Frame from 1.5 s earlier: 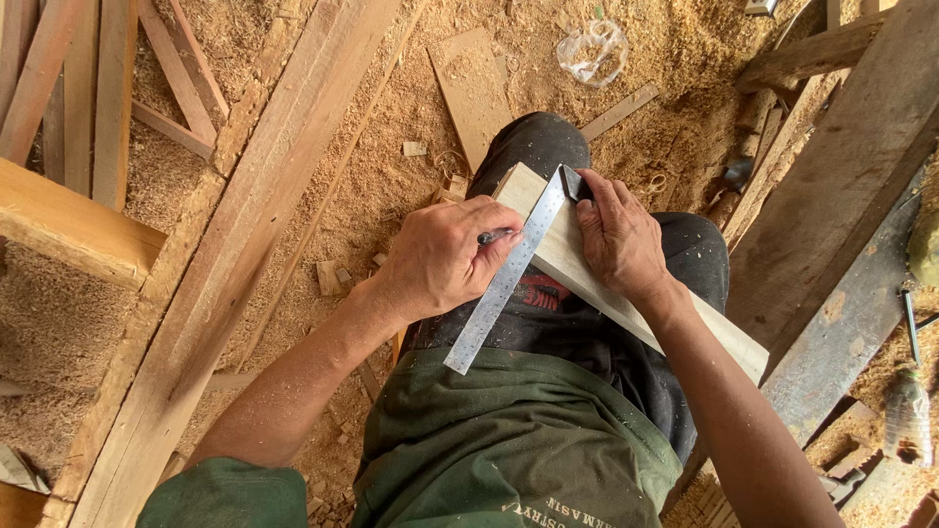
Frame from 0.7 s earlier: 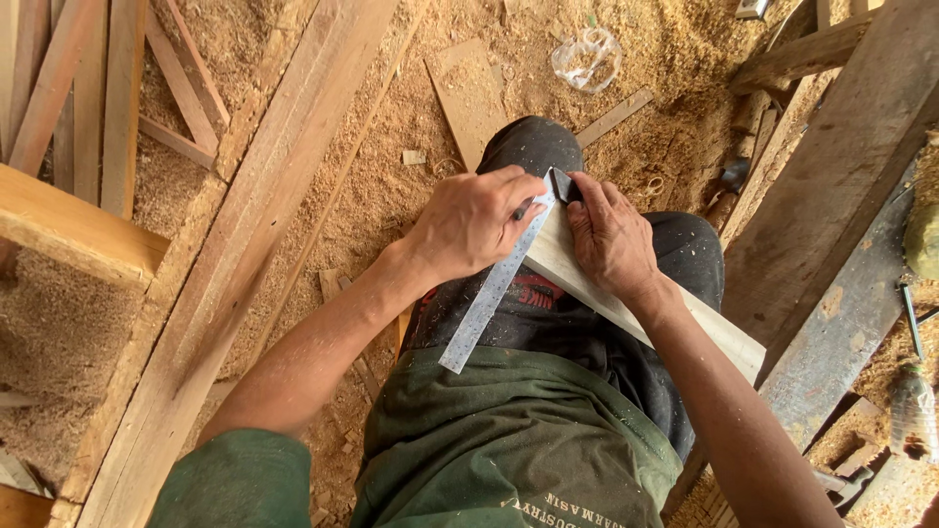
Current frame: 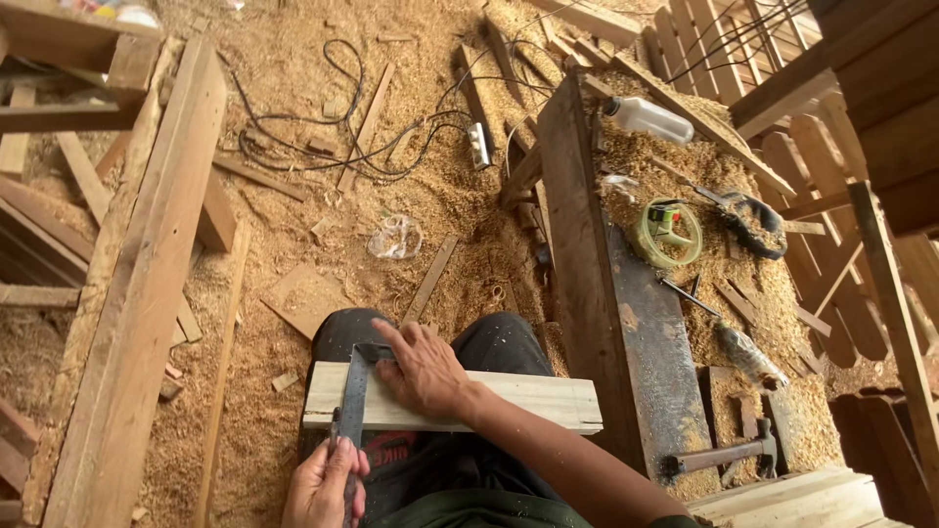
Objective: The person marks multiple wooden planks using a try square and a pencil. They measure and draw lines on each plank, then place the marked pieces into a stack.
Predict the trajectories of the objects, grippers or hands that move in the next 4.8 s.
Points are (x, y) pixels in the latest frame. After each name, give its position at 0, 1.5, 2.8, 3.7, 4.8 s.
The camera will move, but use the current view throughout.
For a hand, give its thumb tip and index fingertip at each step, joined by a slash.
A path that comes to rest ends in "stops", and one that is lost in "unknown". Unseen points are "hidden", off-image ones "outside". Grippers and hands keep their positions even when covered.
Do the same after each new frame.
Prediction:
metal try square: (354, 396) (348, 314) (359, 340) (347, 355) hidden
black pen: (335, 425) (327, 321) (254, 350) (326, 282) hidden
pale grey slotted plank: (452, 399) (449, 341) (438, 336) (438, 334) (385, 339)
left hand: (345, 444)/(355, 469) (332, 337)/(345, 365) (264, 343)/(282, 347) (334, 284)/(333, 281) unknown
right hand: (382, 369)/(381, 327) (402, 284)/(413, 251) (398, 289)/(394, 265) (389, 289)/(385, 265) (387, 329)/(390, 319)

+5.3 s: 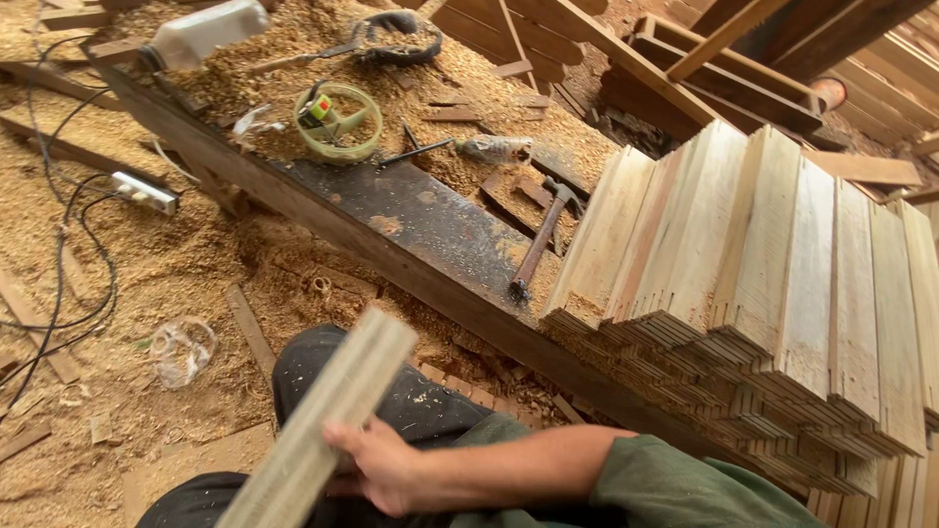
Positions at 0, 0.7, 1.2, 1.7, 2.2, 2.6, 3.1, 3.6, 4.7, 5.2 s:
metal try square: hidden outside outside outside outside outside outside outside (254, 477) (235, 467)
pale grey slotted plank: (315, 433) (262, 488) (249, 487) (237, 504) (252, 489) (251, 487) outside (168, 396) outside outside
right hand: (324, 426)/(324, 418) outside outside outside outside/(175, 527) outside outside (168, 470)/(114, 400) outside outside/(254, 518)

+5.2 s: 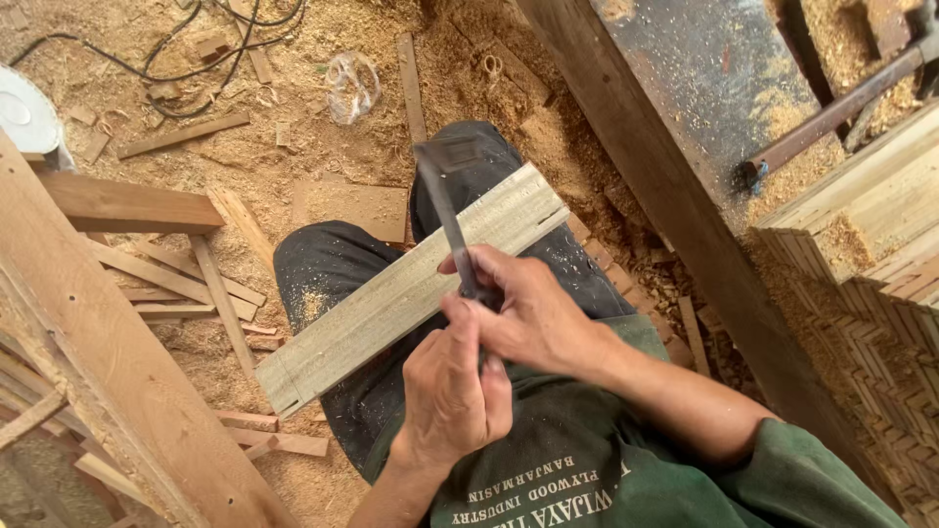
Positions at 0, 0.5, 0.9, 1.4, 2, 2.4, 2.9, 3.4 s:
metal try square: (449, 223) (502, 252) (505, 258) (505, 253) (503, 252) (504, 250) (506, 252) (529, 211)
black pen: (484, 352) (534, 242) (642, 218) (604, 233) (586, 239) (576, 248) (557, 237) (563, 256)
pale grey slotted plank: (411, 290) (410, 281) (410, 277) (415, 274) (416, 272) (418, 271) (415, 272) (404, 286)
left hand: (492, 352)/(460, 303) (450, 216)/(438, 183) (477, 270)/(454, 177) (469, 282)/(465, 175) (467, 280)/(463, 174) (470, 277)/(467, 173) (471, 278)/(465, 174) (474, 290)/(442, 188)
right hand: (454, 301)/(454, 276) (509, 260)/(516, 286) (663, 185)/(616, 220) (580, 210)/(564, 216) (565, 220)/(552, 223) (557, 230)/(561, 254) (543, 233)/(578, 274) (548, 254)/(544, 264)

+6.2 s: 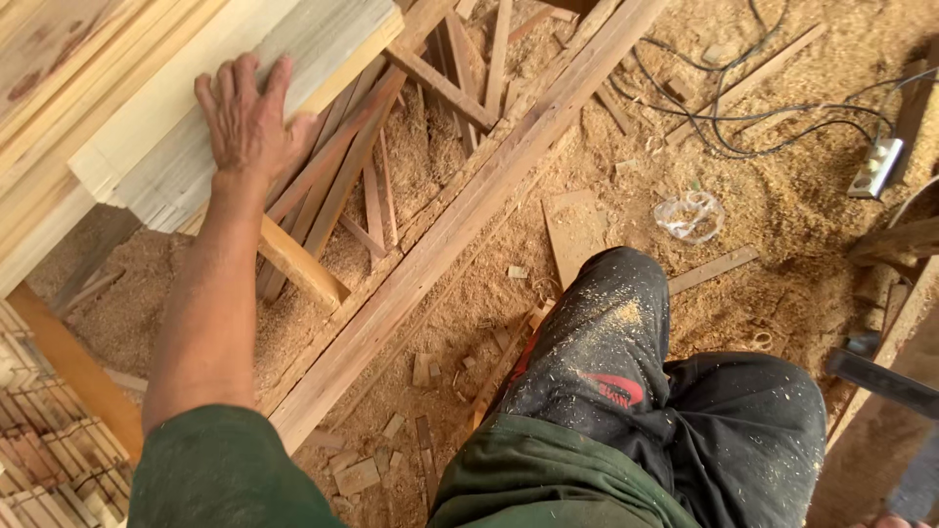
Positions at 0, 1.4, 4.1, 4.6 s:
pale grey slotted plank: (271, 110) (315, 152) (298, 164) (291, 151)
left hand: (311, 114)/(282, 53) (294, 165)/(319, 171) (281, 182)/(307, 182) (279, 151)/(296, 162)

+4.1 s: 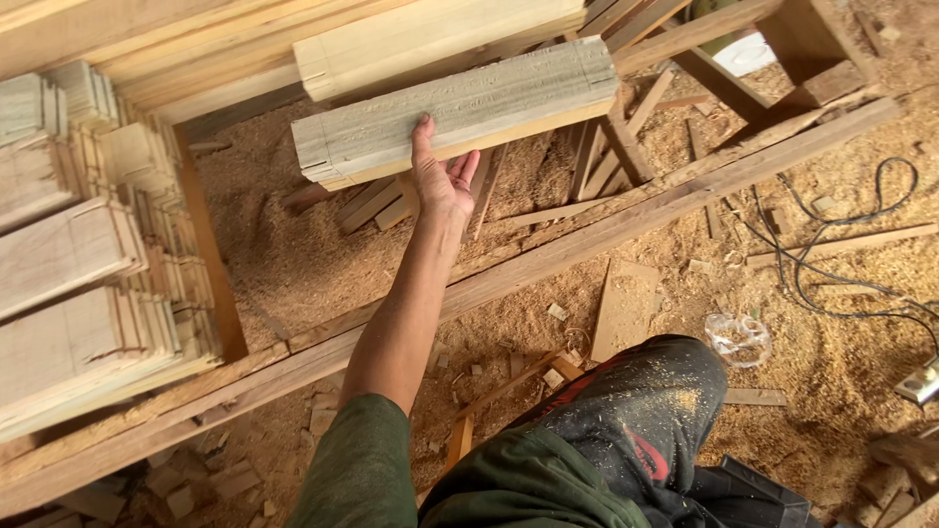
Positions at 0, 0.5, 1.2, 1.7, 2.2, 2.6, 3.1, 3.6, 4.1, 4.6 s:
metal try square: hidden hidden outside outside outside outside outside outside (675, 516) (688, 517)
pale grey slotted plank: (455, 113) (447, 98) (454, 80) (472, 69) (472, 69) (472, 69) (472, 69) hidden hidden hidden
left hand: (427, 120)/(431, 132) (434, 93)/(428, 110) (447, 84)/(441, 107) (632, 257)/(618, 236) (636, 466)/(645, 436) (627, 465)/(637, 437) (624, 457)/(637, 434) (691, 523)/(718, 516) outside outside

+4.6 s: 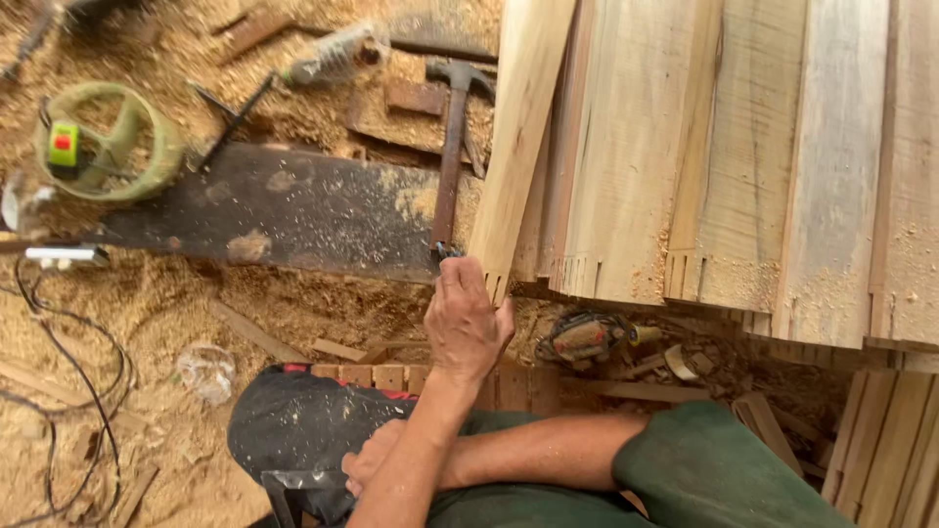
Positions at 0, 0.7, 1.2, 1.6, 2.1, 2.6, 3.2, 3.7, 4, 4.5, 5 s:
metal try square: (305, 481) (286, 490) outside (327, 504) (331, 483) (348, 482) (346, 479) (349, 477) (348, 481) (349, 475) outside
black pen: hidden hidden outside (368, 499) (359, 460) (350, 460) (341, 473) (346, 457) (299, 461) (350, 398) (250, 522)
yellowish slotted plank: (519, 132) (491, 158) (260, 526) outside outside outside outside outside outside outside outside
left hand: (511, 292)/(477, 266) (458, 313)/(434, 247) outside outside (340, 527)/(253, 473) (337, 523)/(257, 474) (338, 522)/(261, 472) (338, 519)/(262, 472) (339, 517)/(262, 472) (335, 517)/(257, 473) outside
right hand: (371, 488)/(381, 474) (371, 496)/(381, 481) outside/(421, 522) (347, 517)/(373, 523) (338, 470)/(367, 477) (313, 460)/(331, 459) (305, 483)/(319, 470) (301, 466)/(321, 471) (257, 474)/(276, 466) (318, 398)/(339, 419) outside

